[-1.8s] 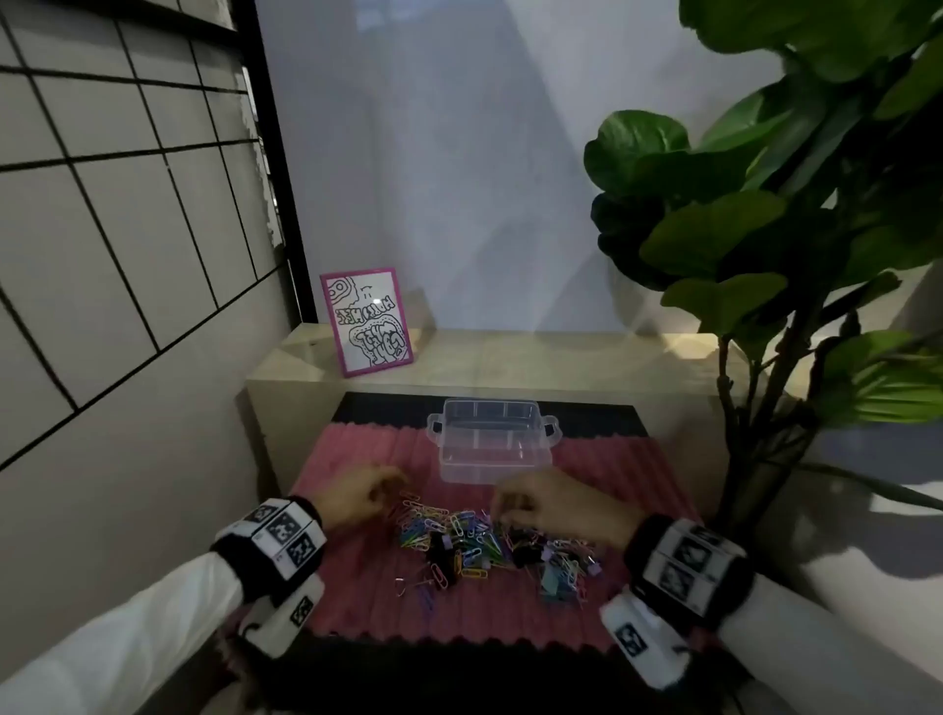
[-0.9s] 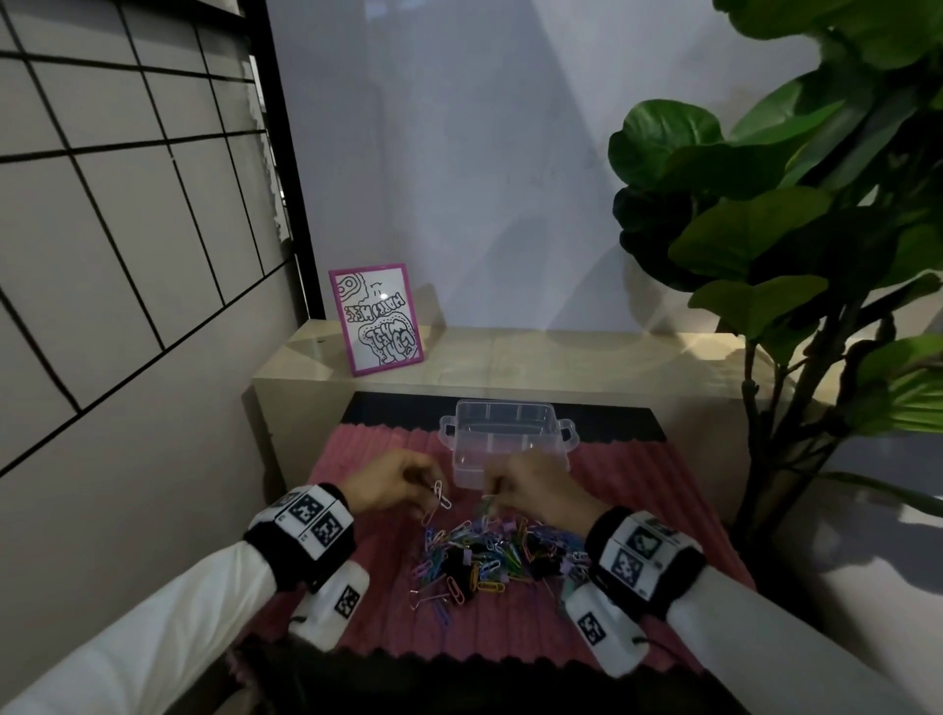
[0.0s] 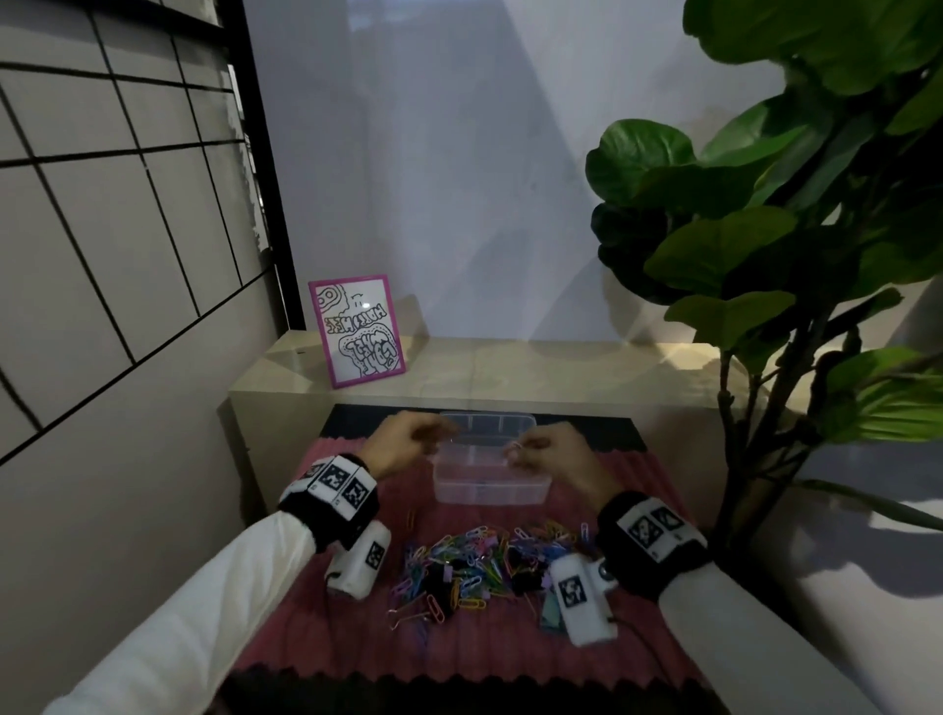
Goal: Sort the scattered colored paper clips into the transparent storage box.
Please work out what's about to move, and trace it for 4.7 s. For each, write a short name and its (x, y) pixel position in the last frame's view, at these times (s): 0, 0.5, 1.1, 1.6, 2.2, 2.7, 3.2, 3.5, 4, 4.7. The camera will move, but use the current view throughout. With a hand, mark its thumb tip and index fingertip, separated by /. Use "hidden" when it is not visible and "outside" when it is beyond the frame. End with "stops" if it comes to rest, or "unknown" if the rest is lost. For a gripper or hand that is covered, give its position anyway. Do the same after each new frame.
yellow paper clip: hidden hidden (470, 512) (491, 440) hidden hidden hidden hidden hidden hidden
white paper clip: hidden hidden hidden hidden hidden hidden hidden (414, 522) (460, 435) hidden
white paper clip: hidden hidden hidden hidden hidden hidden hidden hidden (478, 529) (479, 454)
left hand: (430, 447)/(455, 428) (381, 524)/(400, 504) (444, 538)/(454, 533) (450, 442)/(456, 435) (451, 453)/(474, 447) (410, 552)/(436, 527) (403, 550)/(419, 545) (410, 519)/(423, 505) (455, 428)/(468, 418) (394, 519)/(406, 494)
right hand: (511, 456)/(508, 456) (486, 476)/(476, 476) (486, 514)/(483, 509) (507, 444)/(502, 445) (486, 538)/(476, 533) (496, 458)/(498, 453) (496, 447)/(484, 447) (469, 549)/(450, 535) (492, 524)/(488, 520) (489, 451)/(482, 446)

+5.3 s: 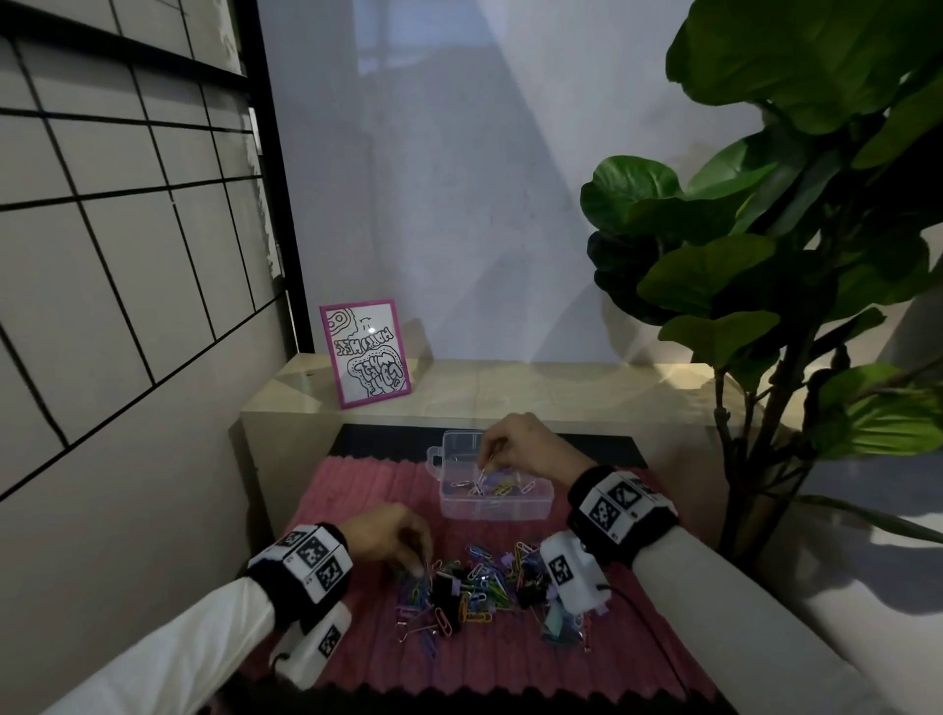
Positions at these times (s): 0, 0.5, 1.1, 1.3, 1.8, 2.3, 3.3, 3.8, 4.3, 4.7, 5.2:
bunch of blue and white paper clips: (427, 578) (426, 536) (479, 463) hidden hidden hidden hidden hidden hidden hidden hidden
yellow paper clip: hidden hidden hidden hidden hidden hidden (445, 549) (438, 484) hidden hidden hidden
left hand: (421, 577)/(430, 564) (417, 529)/(427, 522) (462, 460)/(476, 455) (447, 457)/(474, 455) (402, 543)/(419, 525) (430, 564)/(439, 544) (453, 541)/(451, 537) (434, 478)/(439, 472) (461, 464)/(467, 461) (443, 457)/(472, 451) (405, 598)/(427, 565)
right hand: (489, 467)/(484, 465) (483, 527)/(473, 525) (483, 571)/(475, 560) (487, 565)/(478, 565) (493, 485)/(490, 484) (496, 517)/(486, 515) (503, 496)/(500, 488) (497, 463)/(494, 472) (490, 605)/(474, 574) (508, 550)/(501, 541) (499, 436)/(494, 432)

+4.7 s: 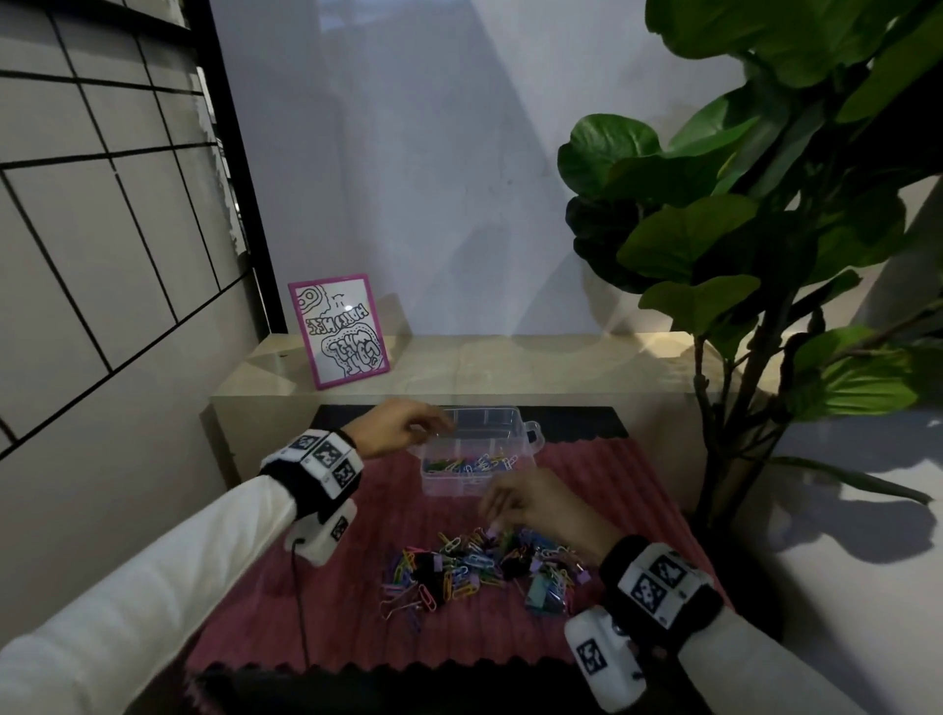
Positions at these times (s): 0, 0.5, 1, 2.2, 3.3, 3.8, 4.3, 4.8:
yellow paper clip: hidden hidden hidden (410, 540) hidden (383, 531) hidden hidden
pink paper clip: hidden hidden hidden hidden hidden hidden (506, 531) (471, 440)
left hand: (422, 435)/(452, 428) (389, 578)/(410, 544) (400, 562)/(409, 555) (438, 448)/(454, 433) (415, 561)/(421, 540) (385, 523)/(401, 509) (440, 441)/(457, 437) (393, 489)/(424, 488)
right hand: (491, 525)/(483, 517) (479, 412)/(474, 408) (460, 499)/(453, 499) (484, 518)/(484, 514) (488, 501)/(478, 506) (499, 554)/(483, 553) (508, 537)/(507, 535) (482, 442)/(472, 430)

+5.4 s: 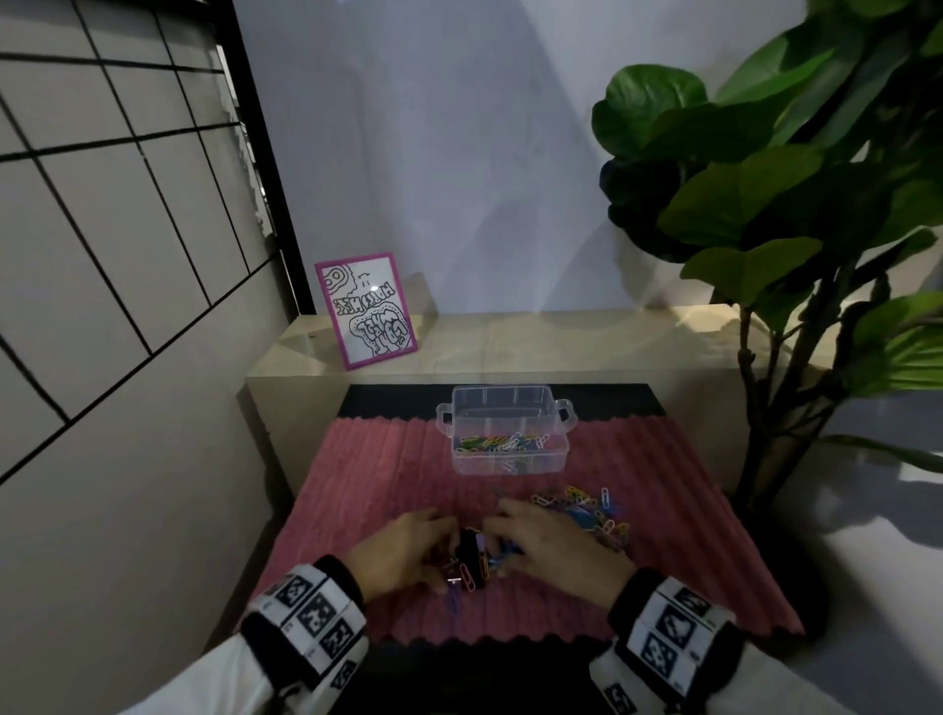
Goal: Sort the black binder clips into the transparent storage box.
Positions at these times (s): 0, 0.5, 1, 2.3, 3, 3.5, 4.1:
large black binder clip: (470, 557) (463, 567) (450, 539) hidden (434, 548) stops
left hand: (446, 586)/(452, 545) (456, 572)/(477, 537) (441, 545)/(455, 518) (461, 563)/(462, 554) (466, 424)/(476, 420) (457, 462)/(477, 459) (468, 602)/(472, 588)
right hand: (494, 568)/(494, 547) (497, 556)/(493, 541) (510, 568)/(505, 551) (511, 432)/(502, 413) (536, 546)/(530, 554) (541, 464)/(538, 463) (511, 503)/(505, 502)

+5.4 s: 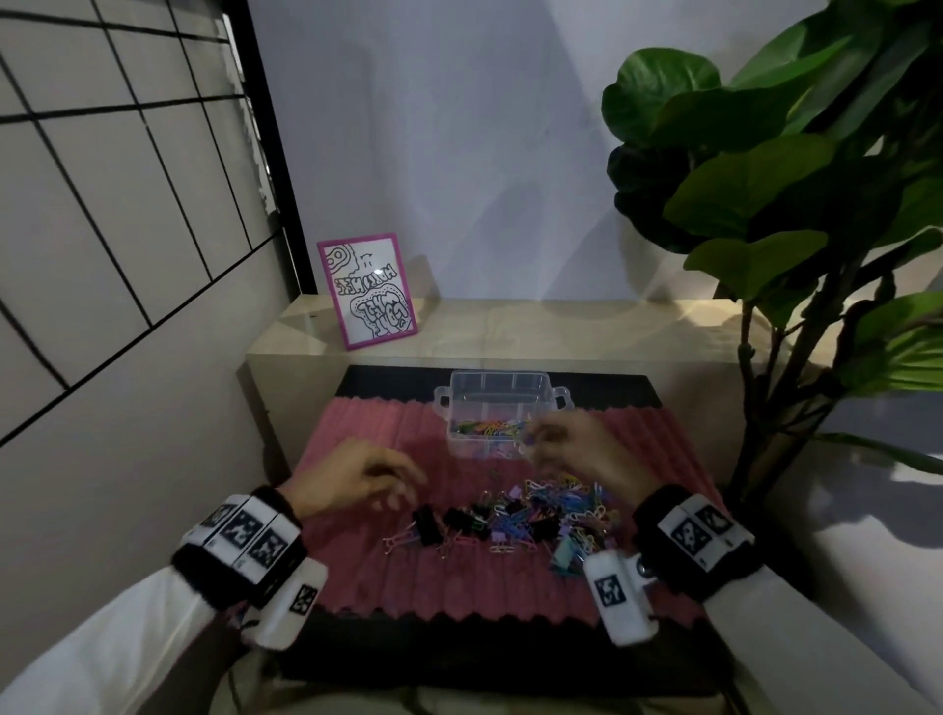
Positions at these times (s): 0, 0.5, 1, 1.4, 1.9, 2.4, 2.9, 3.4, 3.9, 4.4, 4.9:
large black binder clip: (427, 526) (426, 525) (406, 480) (409, 494) (406, 490) stops
black binder clip: (458, 520) (458, 520) (454, 503) (468, 473) (456, 484) stops
left hand: (404, 483)/(425, 484) (420, 536)/(440, 493) (405, 497)/(416, 457) (405, 492)/(413, 464) (422, 530)/(429, 522) (454, 416)/(457, 406) (429, 414)/(454, 408) (458, 547)/(450, 479) (435, 535)/(438, 517) (459, 414)/(460, 413) (445, 411)/(450, 402)
right hand: (527, 452)/(523, 449) (495, 437)/(481, 429) (469, 506)/(452, 492) (481, 471)/(473, 467) (459, 534)/(451, 526) (519, 443)/(509, 437) (533, 430)/(527, 428) (497, 437)/(490, 434) (487, 511)/(478, 511) (526, 439)/(519, 430) (518, 391)/(510, 389)

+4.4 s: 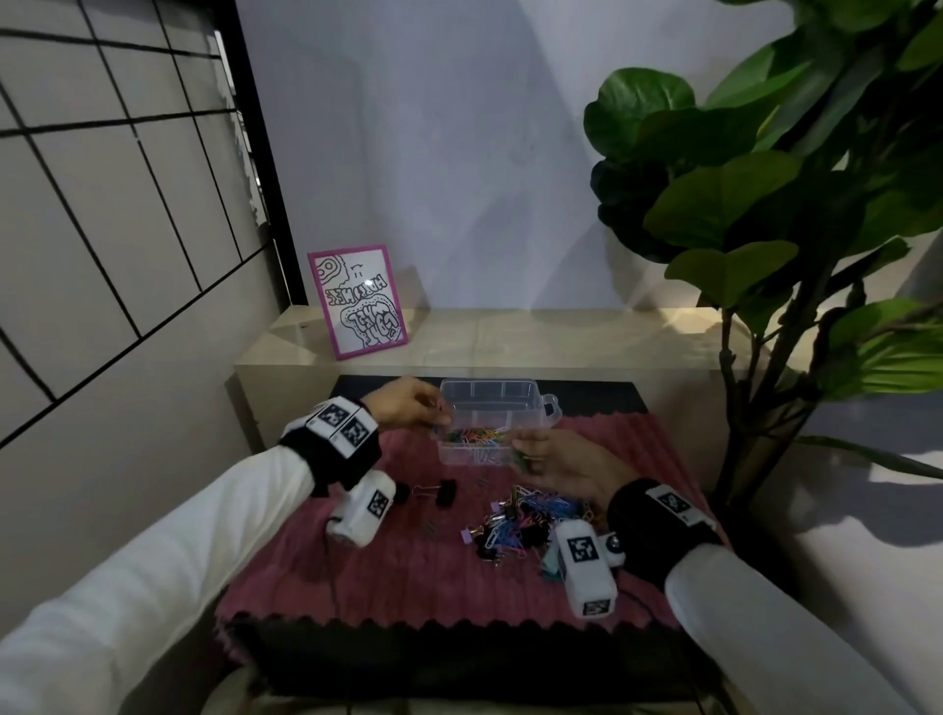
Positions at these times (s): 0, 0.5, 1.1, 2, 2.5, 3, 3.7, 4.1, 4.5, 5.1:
left hand: (448, 423)/(449, 422) (434, 420)/(439, 411) (442, 530)/(450, 515) (469, 527)/(475, 521) (472, 516)/(479, 516) (471, 540)/(486, 527) (444, 424)/(450, 423) (459, 407)/(459, 407) (469, 426)/(477, 426) (485, 554)/(488, 540)
right hand: (514, 446)/(507, 438) (506, 400)/(498, 398) (496, 418)/(484, 422) (488, 498)/(476, 491) (507, 526)/(505, 520) (500, 519)/(507, 509) (507, 411)/(498, 401) (476, 534)/(467, 513) (492, 555)/(486, 542) (504, 492)/(506, 485)

